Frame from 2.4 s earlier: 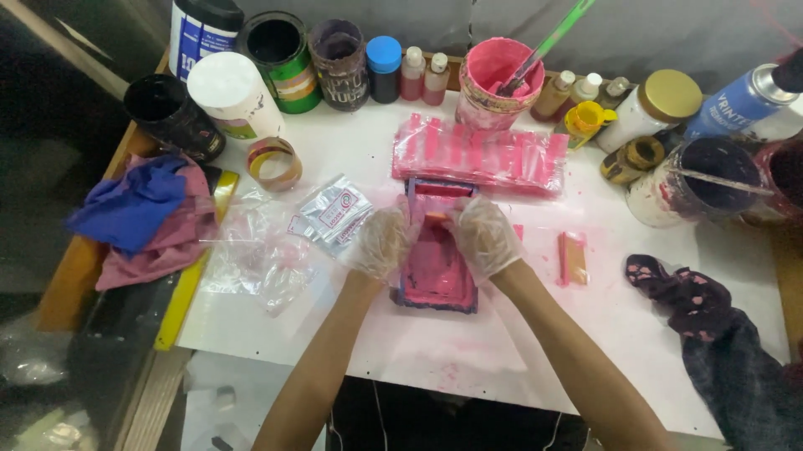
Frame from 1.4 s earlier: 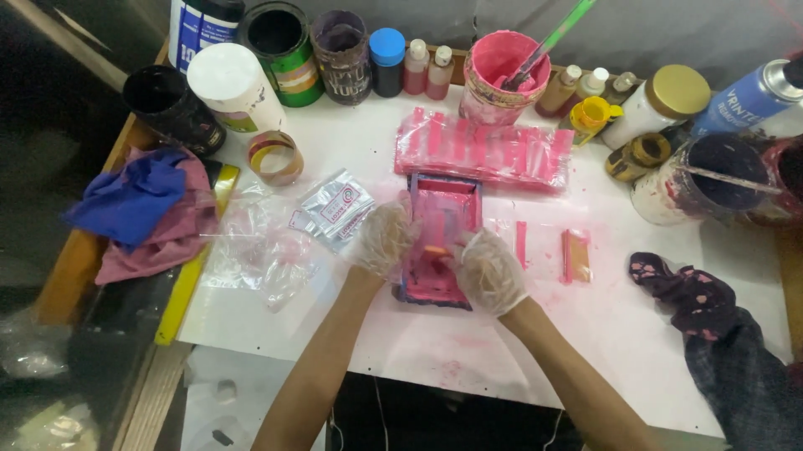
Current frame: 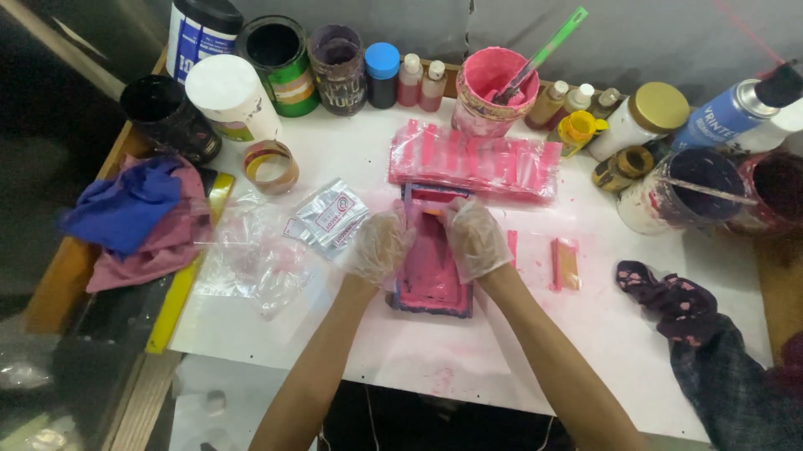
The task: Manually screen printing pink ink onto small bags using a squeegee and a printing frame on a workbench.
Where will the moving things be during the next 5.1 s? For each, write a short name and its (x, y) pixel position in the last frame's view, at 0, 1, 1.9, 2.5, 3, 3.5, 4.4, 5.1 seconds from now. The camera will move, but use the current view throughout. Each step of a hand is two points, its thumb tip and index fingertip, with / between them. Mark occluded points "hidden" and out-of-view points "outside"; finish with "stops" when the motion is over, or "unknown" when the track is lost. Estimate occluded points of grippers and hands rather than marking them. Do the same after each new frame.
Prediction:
small orange squeegee: (433, 210) (432, 213) (431, 207) (430, 226) (426, 251) (434, 211) (431, 220) (427, 242)
left hand: (411, 234)/(412, 207) (418, 224)/(404, 204) (416, 227)/(403, 205) (399, 250)/(416, 204) (415, 230)/(402, 205) (422, 228)/(408, 202) (415, 221)/(401, 203) (411, 215)/(401, 211)
right hand: (433, 235)/(441, 234) (433, 233)/(440, 231) (427, 225)/(434, 223) (425, 242)/(431, 240) (431, 258)/(436, 256) (433, 226)/(438, 225) (434, 225)/(438, 224) (435, 241)/(438, 240)

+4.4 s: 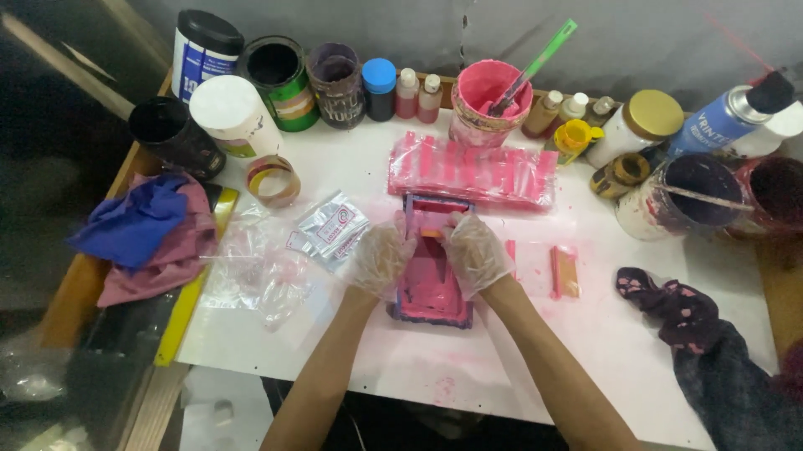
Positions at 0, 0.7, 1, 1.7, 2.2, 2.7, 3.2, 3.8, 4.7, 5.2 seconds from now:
small orange squeegee: (432, 233) (428, 255) (427, 252) (432, 262) (431, 264) (434, 233) (433, 230) (427, 273) (427, 298) (433, 208)
left hand: (415, 236)/(401, 218) (411, 230)/(402, 226) (411, 250)/(399, 226) (424, 242)/(409, 214) (421, 244)/(408, 231) (410, 252)/(409, 219) (416, 241)/(408, 217) stops
right hand: (435, 238)/(439, 237) (436, 255)/(440, 253) (436, 253)/(439, 251) (442, 264)/(445, 262) (438, 263)/(441, 260) (434, 238)/(437, 236) (433, 238)/(436, 236) (435, 275)/(437, 271) (447, 290)/(449, 287) (439, 212)/(444, 209)

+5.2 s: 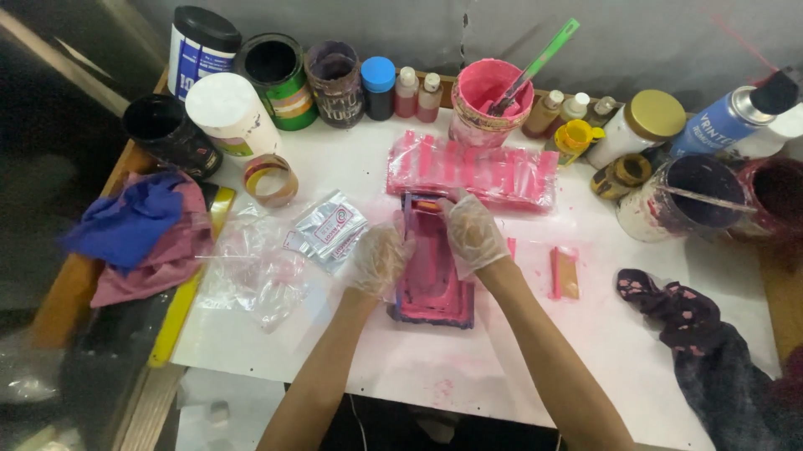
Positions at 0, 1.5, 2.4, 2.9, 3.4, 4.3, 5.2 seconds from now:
blue screen printing frame with pink ink: (434, 259) (416, 245) (440, 282) (483, 333) stops
small orange squeegee: (430, 205) (412, 184) (476, 216) (551, 322) (559, 330) stops
clear bag strip with pink stripes: (513, 261) (513, 261) (513, 261) (513, 261) (513, 261) (503, 253) (489, 166)
left hand: (415, 244)/(403, 227) (386, 222)/(374, 204) (434, 238)/(429, 224) (507, 284)/(512, 267) (467, 289)/(505, 276) (441, 260)/(443, 243) (420, 132)/(423, 123)
right hand: (437, 209)/(441, 207) (563, 226)/(540, 193) (612, 232)/(564, 189) (594, 192)/(558, 204) (529, 229)/(527, 218) (528, 228)/(522, 228) (535, 139)/(538, 143)

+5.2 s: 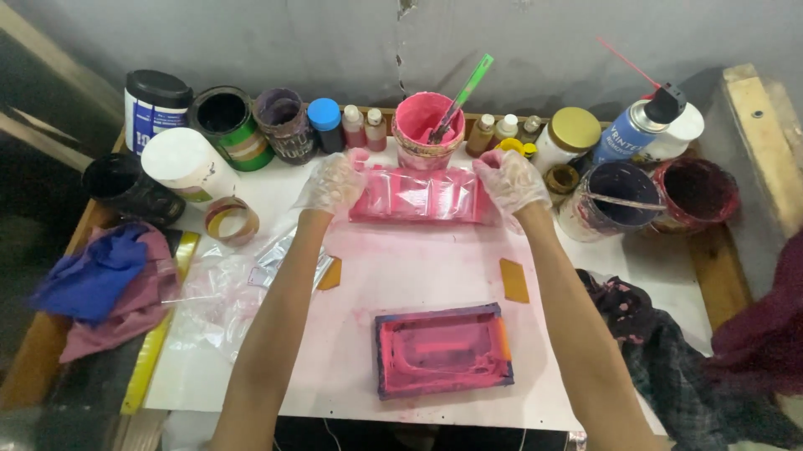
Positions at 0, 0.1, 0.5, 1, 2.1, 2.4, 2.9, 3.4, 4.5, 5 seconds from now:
plain clear bag strip: (205, 298) (205, 298) (205, 298) (205, 298) (205, 298) (205, 298) (205, 298) (205, 298) (197, 304) (218, 268)
left hand: (365, 167)/(368, 158) (368, 169)/(368, 158) (375, 174)/(366, 163) (371, 171)/(362, 152) (408, 191)/(404, 181) (403, 191)/(396, 177) (358, 186)/(364, 206) (256, 203)/(264, 201) (122, 295)/(137, 295) (185, 278)/(170, 259)
right hand: (468, 164)/(474, 166) (485, 160)/(485, 162) (486, 199)/(494, 202) (499, 192)/(504, 191) (437, 209)/(443, 185) (434, 203)/(443, 180) (414, 163)/(420, 165) (276, 199)/(275, 209) (216, 265)/(216, 266) (243, 225)/(239, 231)

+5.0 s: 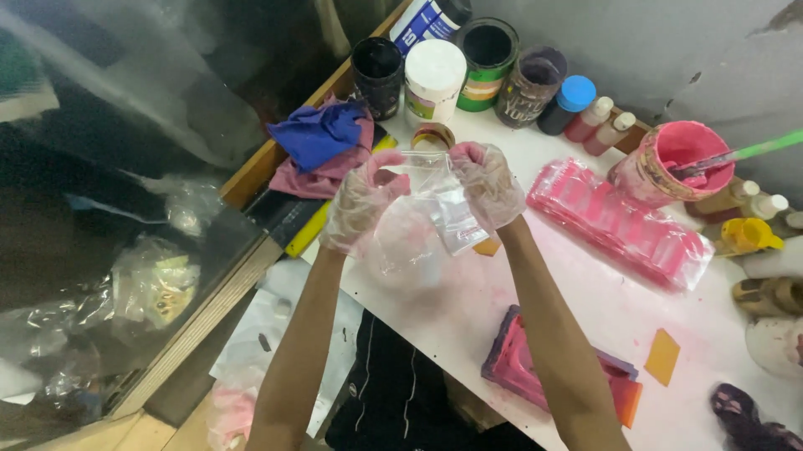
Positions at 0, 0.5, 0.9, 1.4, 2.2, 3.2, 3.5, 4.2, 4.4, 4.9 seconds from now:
plain clear bag strip: (424, 182) (438, 192) (405, 164) (360, 142) (490, 211) (633, 307) (632, 303) (616, 309) (605, 309) (595, 316)
left hand: (408, 177)/(403, 154) (442, 213)/(427, 162) (375, 137)/(380, 139) (348, 136)/(354, 141) (497, 195)/(500, 202) (635, 284)/(647, 262) (636, 246)/(631, 251) (571, 276)/(597, 269) (563, 275)/(581, 266) (548, 269)/(563, 259)
right hand: (454, 155)/(448, 159) (462, 154)/(464, 177) (450, 169)/(445, 179) (403, 236)/(408, 232) (503, 229)/(500, 166) (646, 291)/(647, 287) (669, 289)/(665, 288) (669, 320)/(670, 313) (661, 320)/(666, 316) (658, 330)/(661, 325)

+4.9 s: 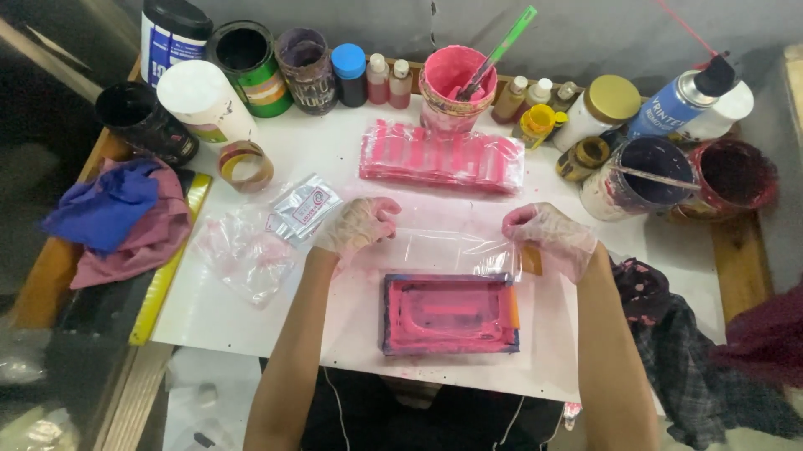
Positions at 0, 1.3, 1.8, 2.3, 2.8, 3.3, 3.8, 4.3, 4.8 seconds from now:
left hand: (391, 227)/(404, 211) (368, 221)/(365, 216) (369, 213)/(365, 216) (382, 225)/(368, 208) (376, 216)/(370, 219) (376, 218)/(377, 220) (378, 224)/(374, 210) (375, 227)/(373, 216) (372, 222)/(372, 208)
right hand: (498, 234)/(500, 229) (506, 243)/(506, 234) (510, 233)/(512, 228) (515, 222)/(523, 216) (512, 241)/(516, 234) (464, 281)/(467, 276) (497, 239)/(506, 233) (509, 244)/(517, 237) (518, 234)/(527, 227)

